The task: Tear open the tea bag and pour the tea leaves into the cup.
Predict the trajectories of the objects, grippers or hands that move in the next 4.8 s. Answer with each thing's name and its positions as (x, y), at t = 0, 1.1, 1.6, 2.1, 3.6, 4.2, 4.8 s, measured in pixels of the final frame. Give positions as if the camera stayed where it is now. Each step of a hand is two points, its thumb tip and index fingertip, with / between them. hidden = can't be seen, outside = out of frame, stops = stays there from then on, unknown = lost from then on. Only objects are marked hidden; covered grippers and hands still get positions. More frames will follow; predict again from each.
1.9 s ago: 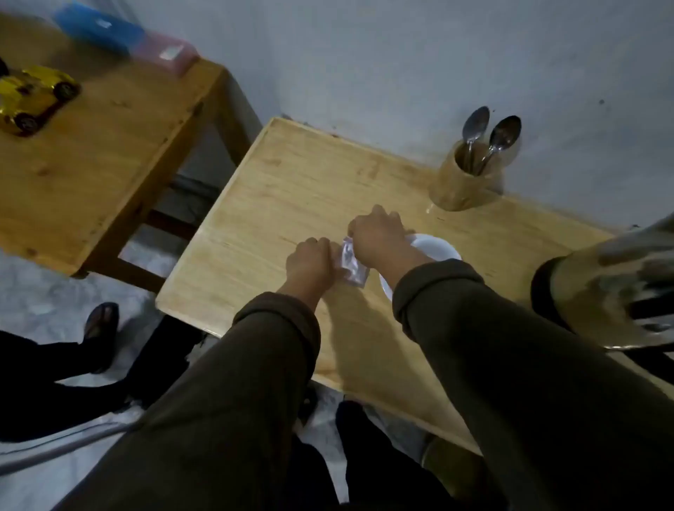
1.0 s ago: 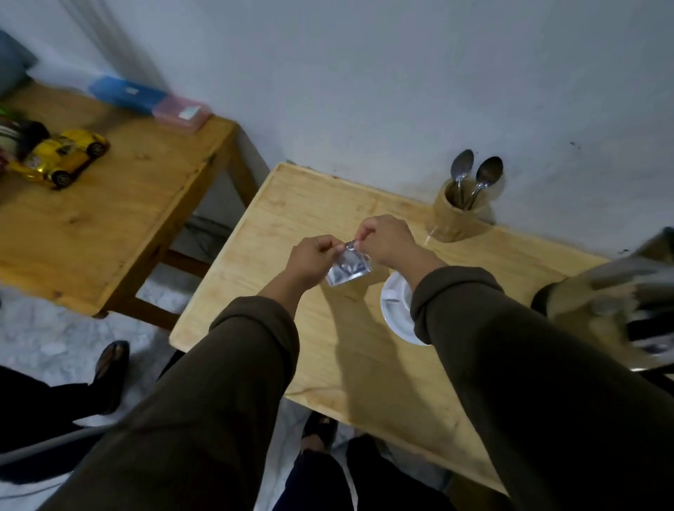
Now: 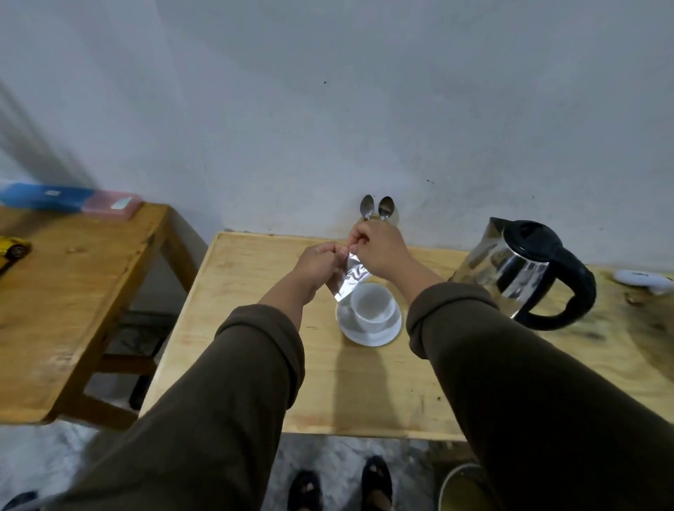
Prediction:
silver foil tea sachet: (351, 277) (367, 267) (363, 277) (366, 289) (377, 297) stops
left hand: (342, 253)/(351, 263) (365, 247)/(370, 254) (359, 263)/(366, 261) (364, 271)/(371, 278) (366, 291)/(368, 293) (365, 290)/(362, 294) (364, 286)/(367, 284)
right hand: (356, 246)/(348, 247) (373, 243)/(368, 243) (372, 263)/(371, 263) (387, 275)/(382, 277) (392, 298)/(387, 301) (393, 290)/(388, 294) (389, 290)/(395, 294)

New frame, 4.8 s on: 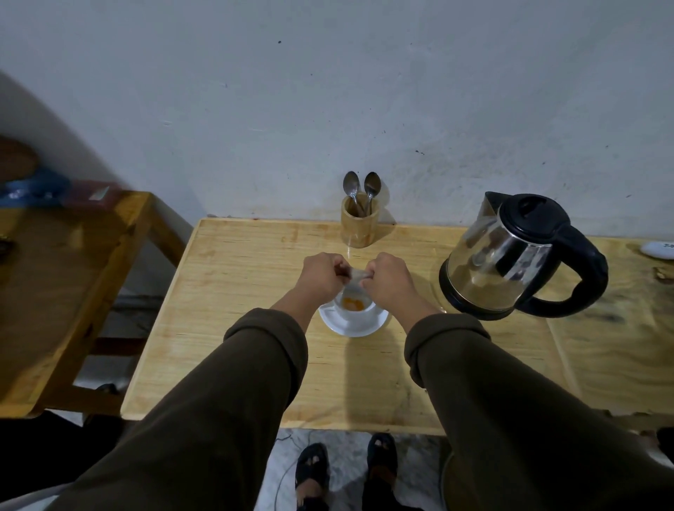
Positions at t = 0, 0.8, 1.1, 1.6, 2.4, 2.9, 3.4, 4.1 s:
silver foil tea sachet: (356, 283) (354, 281) (354, 281) (353, 281) (357, 284) (343, 279) (275, 308) (283, 315)
left hand: (342, 275)/(347, 272) (335, 274)/(340, 275) (339, 275)/(343, 274) (339, 274)/(345, 273) (340, 280)/(341, 279) (314, 281)/(326, 278) (256, 311)/(256, 308) (263, 320)/(272, 318)
right hand: (370, 278)/(374, 284) (366, 275)/(369, 275) (364, 273)/(366, 278) (356, 272)/(365, 268) (376, 263)/(380, 283) (354, 280)/(359, 290) (291, 308)/(289, 296) (287, 322)/(301, 319)

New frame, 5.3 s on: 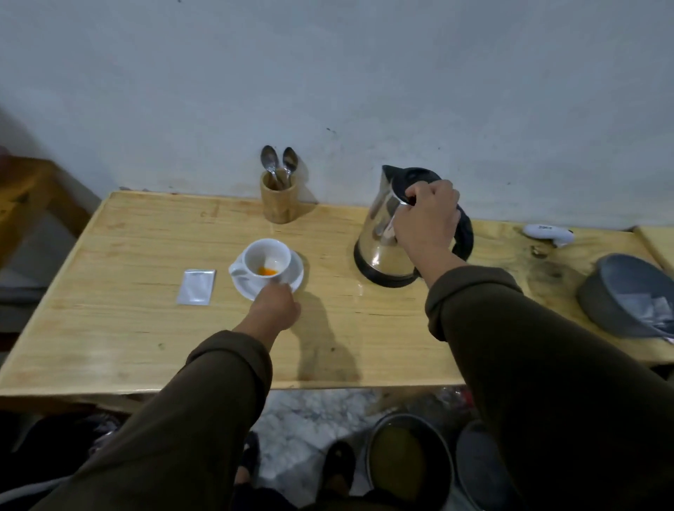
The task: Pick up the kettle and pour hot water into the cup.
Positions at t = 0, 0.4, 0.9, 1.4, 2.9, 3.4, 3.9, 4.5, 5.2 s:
steel electric kettle with black handle: (399, 230) (402, 227) (399, 223) (375, 224) (352, 221) stops
left hand: (295, 301)/(287, 294) (299, 312)/(286, 294) (291, 312)/(286, 295) (279, 305)/(270, 292) (275, 274)/(242, 256) stops
right hand: (411, 202)/(411, 188) (446, 235)/(460, 220) (453, 230)/(445, 216) (424, 189)/(414, 184) (359, 174)/(353, 167) stops

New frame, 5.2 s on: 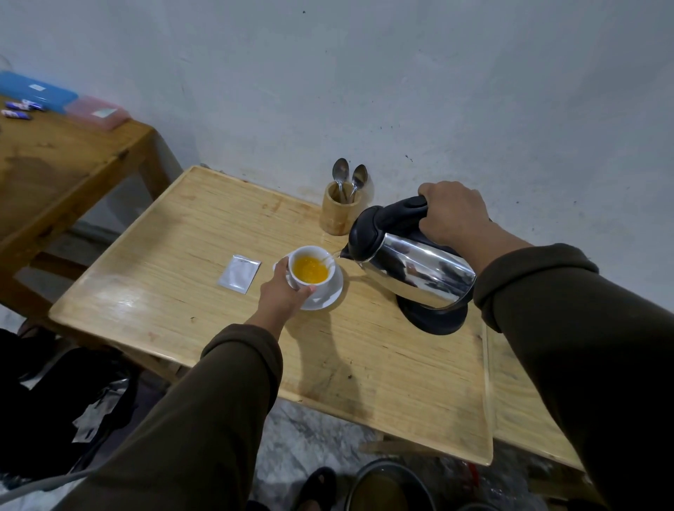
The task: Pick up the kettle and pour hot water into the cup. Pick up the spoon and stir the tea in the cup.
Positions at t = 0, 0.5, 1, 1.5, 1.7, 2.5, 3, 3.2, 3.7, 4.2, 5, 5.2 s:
steel electric kettle with black handle: (411, 258) (413, 261) (422, 268) (468, 277) (487, 281) (477, 279) (462, 199) stops
metal spoon: (355, 188) (355, 188) (355, 188) (355, 188) (355, 188) (355, 188) (355, 188) (355, 188) (355, 188) (355, 188) (342, 184) (341, 183)
left hand: (316, 286)/(290, 258) (316, 286)/(290, 259) (307, 290)/(265, 267) (313, 313)/(316, 307) (315, 313)/(316, 303) (315, 313)/(315, 304) (303, 298)/(283, 282) (300, 295)/(275, 260) (307, 291)/(273, 254) (305, 292)/(283, 261) stops
right hand: (428, 211)/(429, 203) (438, 215)/(435, 207) (479, 238)/(475, 231) (521, 285)/(523, 269) (526, 301)/(531, 288) (502, 310)/(509, 298) (484, 304)/(536, 302) (454, 299)/(499, 287) (371, 223)/(365, 228) (352, 200)/(366, 199) (344, 193)/(352, 198) (346, 191)/(354, 197)

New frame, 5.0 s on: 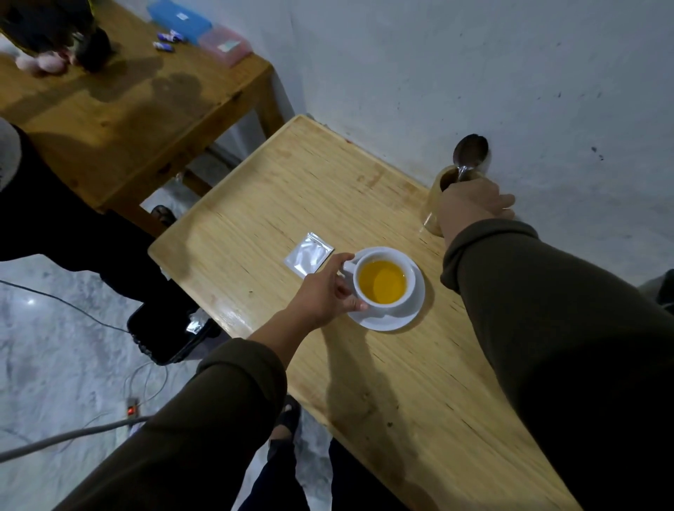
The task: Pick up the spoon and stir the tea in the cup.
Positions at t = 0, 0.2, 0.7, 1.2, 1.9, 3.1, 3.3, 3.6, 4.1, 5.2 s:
metal spoon: (463, 172) (463, 170) (466, 173) (514, 120) (414, 285) (393, 269) (384, 271) (395, 276) (383, 277) (381, 267)
left hand: (368, 307)/(355, 259) (368, 308)/(355, 258) (369, 308)/(355, 259) (369, 307)/(356, 258) (342, 268)/(353, 260) stops
right hand: (461, 187)/(473, 194) (464, 186)/(477, 193) (475, 178)/(482, 186) (514, 131)/(507, 135) (421, 300)/(419, 301) (398, 260)/(396, 255) (390, 257)/(391, 258) (401, 261)/(400, 261) (393, 257)/(393, 259) (384, 255)/(383, 256)

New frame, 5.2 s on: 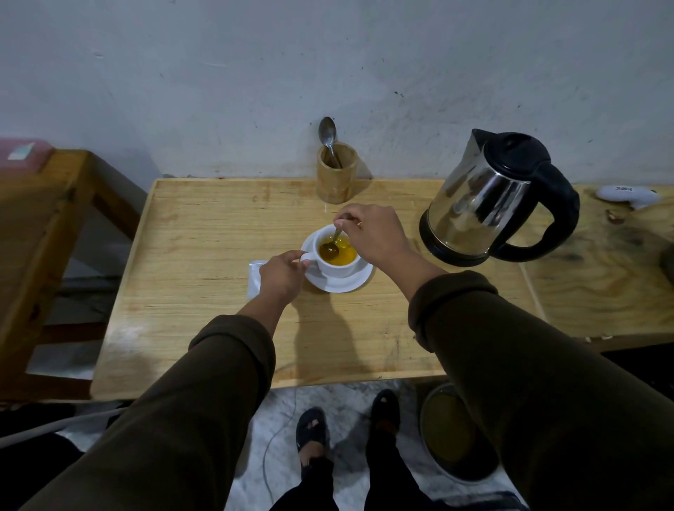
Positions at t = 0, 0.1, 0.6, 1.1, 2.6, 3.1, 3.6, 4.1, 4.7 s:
metal spoon: (338, 232) (342, 238) (337, 234) (336, 232) (342, 241) (359, 255) (369, 259) (393, 260) (400, 286)
left hand: (308, 256)/(307, 252) (307, 256)/(307, 252) (308, 256)/(307, 252) (308, 256)/(307, 252) (308, 255)/(307, 250) (307, 254)/(306, 251) (310, 258)/(296, 250) (312, 280)/(311, 284) (321, 302)/(309, 275)
right hand: (338, 218)/(335, 222) (341, 216)/(339, 221) (338, 216)/(335, 221) (336, 218)/(332, 222) (344, 228)/(342, 230) (379, 242)/(370, 237) (386, 262)/(384, 248) (405, 276)/(403, 272) (405, 304)/(404, 300)

